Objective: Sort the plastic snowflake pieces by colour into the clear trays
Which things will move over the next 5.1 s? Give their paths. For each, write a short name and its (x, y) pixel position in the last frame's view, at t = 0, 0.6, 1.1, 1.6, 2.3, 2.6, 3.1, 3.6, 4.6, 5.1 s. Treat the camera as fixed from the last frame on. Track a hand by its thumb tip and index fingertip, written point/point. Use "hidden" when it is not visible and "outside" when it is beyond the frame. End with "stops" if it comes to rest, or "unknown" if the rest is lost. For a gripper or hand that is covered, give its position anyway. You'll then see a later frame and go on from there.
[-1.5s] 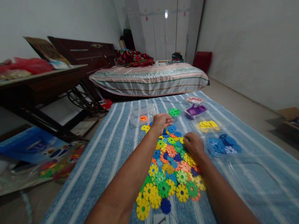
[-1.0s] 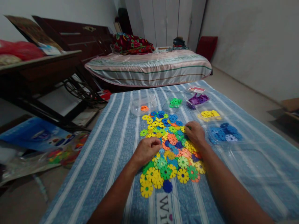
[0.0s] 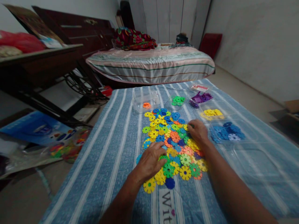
green snowflake piece: (164, 160) (162, 156) (159, 148) (172, 99) (179, 100) (179, 100) hidden hidden hidden hidden
green snowflake piece: (168, 170) (168, 170) (168, 170) (168, 170) (168, 170) (169, 169) (167, 163) (178, 100) (178, 100) hidden
left hand: (164, 161)/(166, 159) (164, 155)/(164, 156) (162, 143)/(159, 147) (171, 103)/(168, 102) (167, 157)/(169, 157) (167, 173)/(169, 167) (167, 160)/(163, 163) (172, 103)/(170, 103) (160, 161)/(162, 154) (162, 169)/(167, 157)

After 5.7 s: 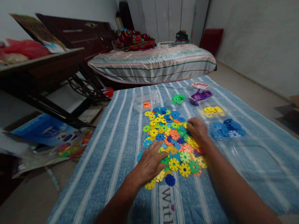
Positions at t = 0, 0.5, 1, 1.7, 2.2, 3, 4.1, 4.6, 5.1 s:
green snowflake piece: (165, 161) (165, 161) (161, 159) (178, 98) (178, 98) hidden hidden hidden hidden
green snowflake piece: hidden hidden hidden (151, 162) (151, 162) hidden (153, 147) (177, 98) (177, 98)
left hand: (162, 167)/(167, 157) (163, 167)/(166, 157) (162, 164)/(163, 162) (172, 98)/(170, 100) (162, 141)/(161, 144) (156, 166)/(156, 157) (156, 145)/(154, 146) (173, 100)/(169, 100) (155, 133)/(154, 133)

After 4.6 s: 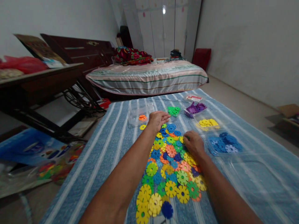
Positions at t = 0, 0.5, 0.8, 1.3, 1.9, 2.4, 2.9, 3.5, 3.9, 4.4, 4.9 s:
light blue snowflake piece: (135, 182) (135, 182) (135, 182) (135, 182) (134, 185) (135, 184) (139, 182) (140, 175) (139, 176) stops
left hand: (169, 115)/(165, 114) (152, 150)/(151, 151) (140, 167)/(141, 167) (135, 174)/(136, 172) (137, 186)/(141, 178) (137, 186)/(141, 179) (140, 181)/(140, 175) (139, 175)/(140, 168) (138, 177)/(141, 168) (139, 176)/(141, 170) (138, 178)/(140, 170)
right hand: (185, 137)/(183, 139) (186, 137)/(184, 139) (187, 138)/(185, 139) (187, 139)/(186, 140) (187, 139)/(185, 140) (186, 139)/(185, 140) (186, 138)/(184, 140) (184, 138)/(183, 142) (183, 140)/(182, 143) (183, 141)/(182, 143) (173, 143)/(172, 145)

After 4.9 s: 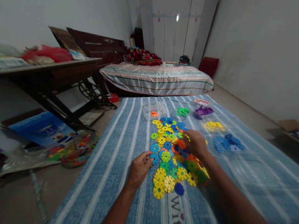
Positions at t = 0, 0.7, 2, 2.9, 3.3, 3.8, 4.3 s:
light blue snowflake piece: hidden (178, 159) (254, 173) stops
light blue snowflake piece: (154, 159) (157, 158) (157, 158) (159, 158) (160, 154) (244, 161) (254, 170)
left hand: (153, 160)/(153, 155) (158, 160)/(156, 156) stops
right hand: (184, 136)/(182, 137) (183, 159)/(179, 160) (173, 164)/(172, 160) (163, 157)/(166, 153) (163, 153)/(162, 155) (234, 154)/(233, 154) (206, 159)/(205, 160)

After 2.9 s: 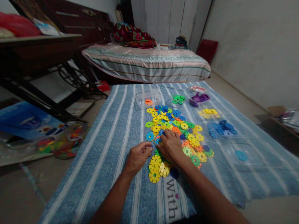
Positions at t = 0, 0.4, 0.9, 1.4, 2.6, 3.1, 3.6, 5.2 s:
light blue snowflake piece: (154, 146) (154, 143) (235, 146) (242, 152) stops
light blue snowflake piece: (150, 136) (150, 136) (150, 136) (150, 136) (150, 136) (147, 139) (164, 150) (252, 153)
left hand: (154, 149)/(153, 145) (153, 148)/(152, 145) (152, 148)/(151, 145) (152, 149)/(152, 145) (151, 138)/(147, 130) (148, 138)/(148, 137) (164, 152)/(166, 152) (151, 141)/(152, 141)
right hand: (157, 145)/(160, 141) (157, 141)/(156, 143) (227, 139)/(226, 139) (200, 146)/(198, 146) (170, 150)/(168, 154) (170, 150)/(168, 154) (170, 152)/(166, 149) unknown

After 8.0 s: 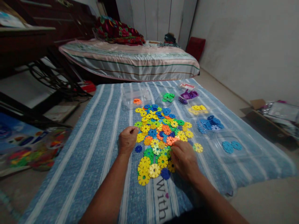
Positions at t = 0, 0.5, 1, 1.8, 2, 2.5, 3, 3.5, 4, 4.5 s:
right hand: (172, 151)/(170, 153) (165, 141)/(166, 142) (182, 137)/(180, 138) (183, 155)/(180, 155) (184, 164)/(181, 160) (187, 168)/(182, 164) (175, 151)/(176, 155) (157, 137)/(157, 137) (164, 137)/(165, 137) (167, 158)/(166, 150)

